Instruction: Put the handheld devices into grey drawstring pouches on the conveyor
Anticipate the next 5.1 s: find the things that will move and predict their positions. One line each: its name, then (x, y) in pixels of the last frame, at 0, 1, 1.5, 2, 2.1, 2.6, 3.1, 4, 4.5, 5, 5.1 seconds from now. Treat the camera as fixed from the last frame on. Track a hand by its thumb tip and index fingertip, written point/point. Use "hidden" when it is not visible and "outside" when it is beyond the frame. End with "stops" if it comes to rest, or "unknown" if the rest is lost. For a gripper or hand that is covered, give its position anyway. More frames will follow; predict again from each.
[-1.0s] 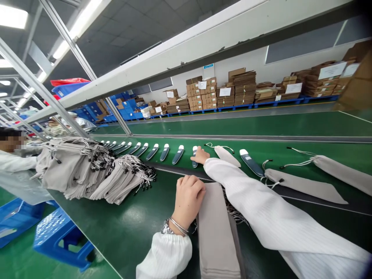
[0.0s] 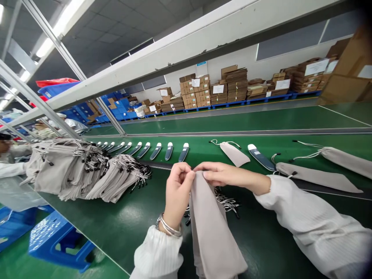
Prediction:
grey drawstring pouch: (214, 221) (300, 162) (300, 162) (300, 162) (300, 162) (300, 162) (300, 162) hidden hidden hidden hidden
grey drawstring pouch: hidden (197, 210) (184, 213) outside hidden hidden (208, 169) (218, 182) (218, 182) hidden hidden
grey drawstring pouch: hidden hidden hidden hidden hidden (206, 210) (206, 210) (201, 212) (196, 241) (205, 188) (199, 173)
blue and white handheld device: (184, 152) (178, 154) (194, 153) hidden hidden hidden hidden hidden hidden hidden hidden
left hand: (191, 171)/(188, 175) (197, 190)/(198, 190) (199, 190)/(196, 194) (204, 182)/(195, 189) (195, 180)/(186, 188) (210, 223)/(212, 209) (216, 247)/(221, 231) (194, 197)/(191, 198) (196, 191)/(187, 195) (183, 201)/(179, 187) (185, 202)/(185, 189)
right hand: (204, 171)/(202, 174) (176, 158)/(178, 153) (192, 153)/(192, 142) unknown

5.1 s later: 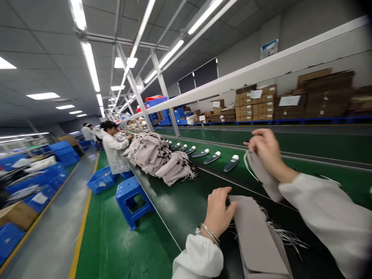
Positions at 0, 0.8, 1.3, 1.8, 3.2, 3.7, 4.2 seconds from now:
grey drawstring pouch: (264, 177) outside stops
grey drawstring pouch: (256, 232) (250, 224) (256, 231) (269, 214) (333, 174) stops
grey drawstring pouch: hidden hidden hidden hidden (258, 264) (252, 247) (254, 239)
blue and white handheld device: (231, 163) (248, 162) (257, 174) hidden hidden hidden hidden
blue and white handheld device: (212, 158) (212, 158) (212, 158) (212, 158) (255, 166) hidden hidden
left hand: (235, 204)/(237, 192) (236, 200)/(237, 201) (247, 202)/(243, 201) (223, 174)/(219, 179) (244, 204)/(249, 212) (253, 195)/(247, 197) (247, 193)/(247, 187)
right hand: (252, 139)/(252, 133) (246, 158)/(246, 160) (248, 172)/(260, 153) (264, 168)/(266, 169) (248, 159)/(252, 149) (258, 190)/(250, 188) (276, 185)/(272, 187)

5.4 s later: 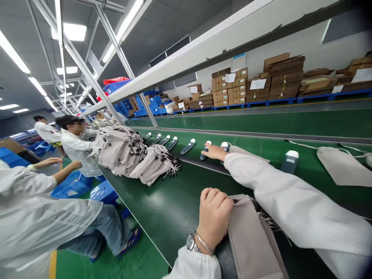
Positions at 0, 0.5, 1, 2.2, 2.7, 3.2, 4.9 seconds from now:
grey drawstring pouch: (250, 236) (265, 229) (281, 245) (351, 178) outside stops
grey drawstring pouch: hidden hidden hidden (252, 234) (254, 244) (271, 261) hidden
blue and white handheld device: (205, 150) (221, 139) (247, 175) hidden hidden hidden hidden
blue and white handheld device: (289, 162) (289, 162) (289, 162) (289, 162) outside hidden hidden
blue and white handheld device: (225, 147) (225, 147) (225, 147) (225, 147) (225, 147) (225, 147) outside
left hand: (228, 201)/(231, 208) (233, 200)/(235, 201) (241, 201)/(234, 203) (233, 203)/(228, 196) (227, 201)/(227, 205) (245, 212)/(240, 221) (233, 203)/(234, 207)
right hand: (204, 153)/(206, 147) (218, 139)/(220, 142) (244, 190)/(243, 172) (269, 129)/(267, 125) outside unknown

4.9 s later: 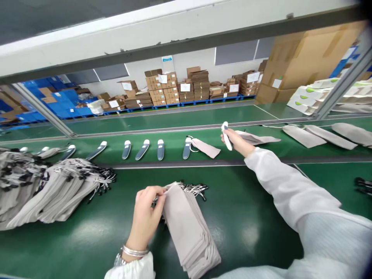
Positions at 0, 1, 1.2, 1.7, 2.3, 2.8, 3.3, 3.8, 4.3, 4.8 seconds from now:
grey drawstring pouch: (183, 223) (228, 152) (294, 132) stops
grey drawstring pouch: hidden (185, 222) (183, 220) (181, 223) (181, 226) (222, 176) (257, 133) stops
grey drawstring pouch: hidden hidden hidden hidden hidden (185, 221) (187, 221) (185, 219) (236, 144) (245, 137)
blue and white handheld device: (187, 148) (187, 148) (187, 148) (214, 143) hidden hidden hidden hidden hidden hidden
blue and white handheld device: (142, 150) (142, 150) (142, 150) (142, 150) (142, 150) (142, 150) (142, 150) (142, 150) (142, 150) (205, 147)
left hand: (163, 194)/(164, 197) (163, 195)/(164, 190) (161, 196)/(162, 197) (166, 199)/(165, 207) (166, 185)/(160, 190) (161, 197)/(162, 196) (169, 197)/(167, 203) (163, 185)/(158, 189) (164, 200)/(164, 198) (167, 199)/(167, 197)
right hand: (219, 131)/(224, 131) (245, 115)/(250, 111) (208, 136)/(212, 130) (209, 140)/(216, 138) (182, 180)/(180, 178) (211, 130)/(212, 117) unknown

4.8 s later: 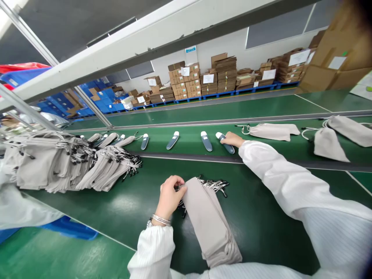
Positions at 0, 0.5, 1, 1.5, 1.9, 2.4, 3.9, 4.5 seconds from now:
grey drawstring pouch: (203, 213) (208, 213) (218, 191) (254, 129) (281, 198) (297, 145) (340, 141) (340, 141)
grey drawstring pouch: hidden hidden (207, 216) (207, 216) (207, 216) (207, 216) (206, 212) (281, 146)
blue and white handheld device: (226, 143) (207, 148) hidden hidden hidden hidden hidden hidden
blue and white handheld device: (206, 141) (206, 141) (206, 141) (206, 141) (206, 141) (206, 141) (198, 172) hidden
left hand: (183, 188)/(184, 186) (191, 187)/(188, 190) (186, 177)/(183, 173) (200, 163)/(200, 149) (228, 164)/(231, 170) (190, 175)/(192, 167) (196, 176)/(194, 180) (193, 183)/(193, 184)
right hand: (221, 142)/(224, 137) (204, 144)/(209, 128) (235, 144)/(236, 143) (257, 121)/(261, 117) (282, 145)/(287, 144) (323, 103)/(334, 97) (199, 170)/(197, 173) (263, 116)/(267, 101)

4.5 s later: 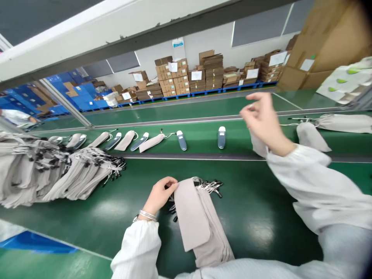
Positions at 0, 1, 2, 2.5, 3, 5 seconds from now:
grey drawstring pouch: (259, 143) (296, 133) (296, 133) (296, 133) (296, 133) hidden
grey drawstring pouch: (191, 214) (193, 219) (258, 124) (258, 124) (258, 124) hidden
grey drawstring pouch: hidden hidden (185, 219) (184, 206) (190, 204) (212, 152)
blue and white handheld device: (221, 137) (191, 155) hidden hidden hidden hidden
blue and white handheld device: (182, 140) (182, 140) (182, 140) (213, 135) (194, 157) hidden
left hand: (178, 184)/(178, 184) (180, 186)/(179, 191) (171, 193)/(172, 191) (171, 184)/(172, 190) (184, 190)/(180, 194) (192, 187)/(182, 191)
right hand: (242, 114)/(246, 100) (187, 147)/(194, 133) (214, 130)/(217, 117) (207, 132)/(211, 130) (189, 153)/(196, 139) (187, 167)/(180, 164)

